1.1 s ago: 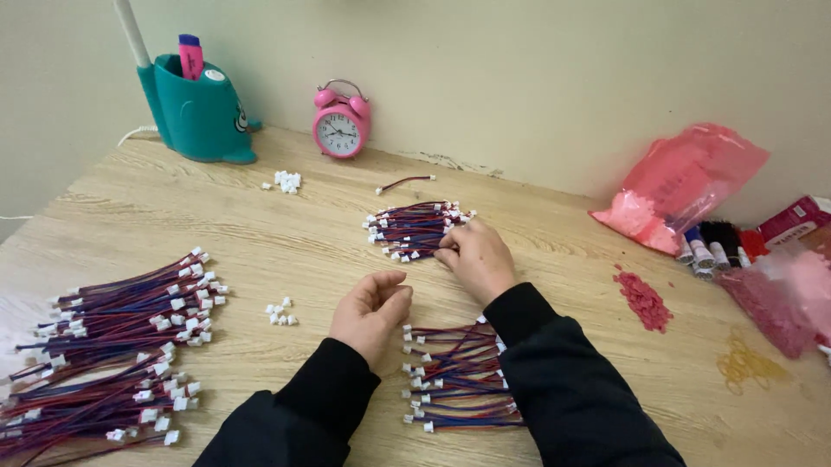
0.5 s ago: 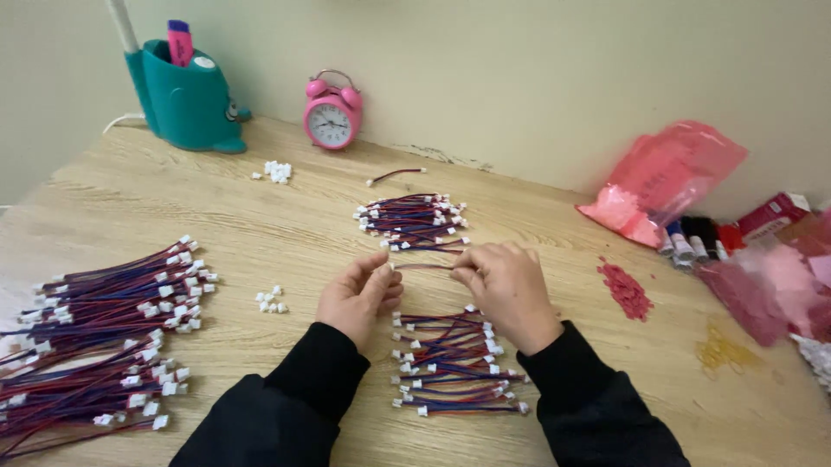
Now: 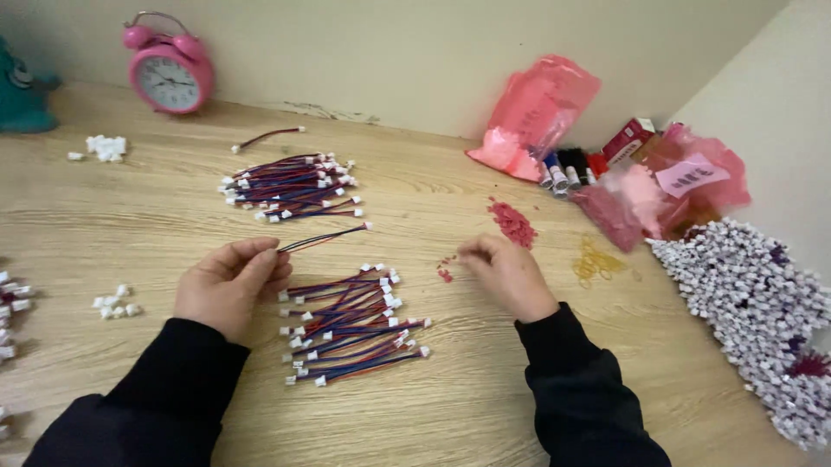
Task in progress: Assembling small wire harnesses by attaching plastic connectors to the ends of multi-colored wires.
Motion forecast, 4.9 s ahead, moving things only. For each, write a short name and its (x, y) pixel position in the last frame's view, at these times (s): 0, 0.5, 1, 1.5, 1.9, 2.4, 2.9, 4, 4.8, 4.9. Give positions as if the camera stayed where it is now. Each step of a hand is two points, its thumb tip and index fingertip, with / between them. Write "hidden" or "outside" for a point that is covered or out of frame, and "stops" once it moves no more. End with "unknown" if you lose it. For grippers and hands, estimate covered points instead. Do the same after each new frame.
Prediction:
red and blue wire harness with white connectors: (322, 237) (325, 239) (325, 239) (320, 242) (289, 245) (290, 250) (285, 254) (288, 256) (324, 280) (324, 280)
tiny red plastic clip: hidden hidden hidden (352, 236) (286, 253) hidden hidden hidden hidden hidden
right hand: (462, 258)/(459, 249) (442, 263)/(444, 263) (439, 259)/(441, 260) (351, 241)/(357, 231) (291, 255)/(288, 244) (287, 255)/(284, 241) (279, 258)/(275, 243) (288, 258)/(281, 248) (301, 208)/(303, 201) (308, 206)/(311, 192)

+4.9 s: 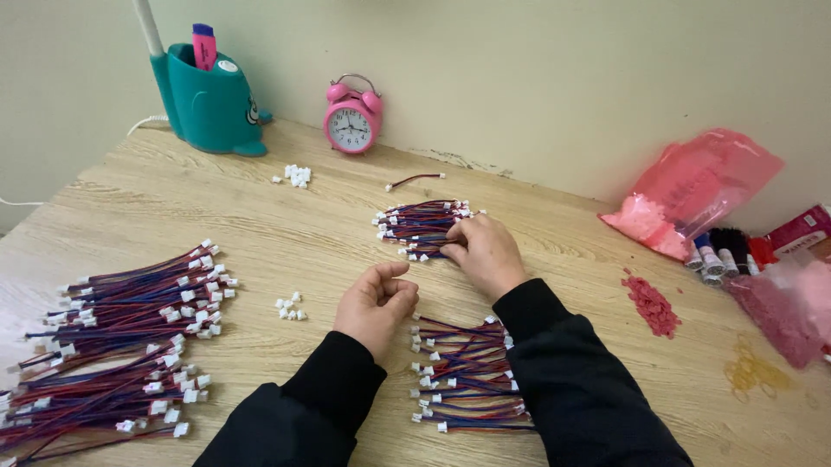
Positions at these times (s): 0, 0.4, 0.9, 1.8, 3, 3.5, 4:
red and blue wire harness with white connectors: (435, 256) (445, 257) (467, 267) (456, 289) stops
left hand: (414, 292)/(407, 268) (413, 292)/(407, 270) (394, 271)/(377, 256) (412, 287)/(414, 281) stops
right hand: (444, 250)/(448, 238) (455, 248)/(461, 246) (488, 262)/(492, 259) (576, 372)/(577, 370) (594, 328)/(591, 330) (596, 327)/(590, 318) (560, 335)/(569, 344)

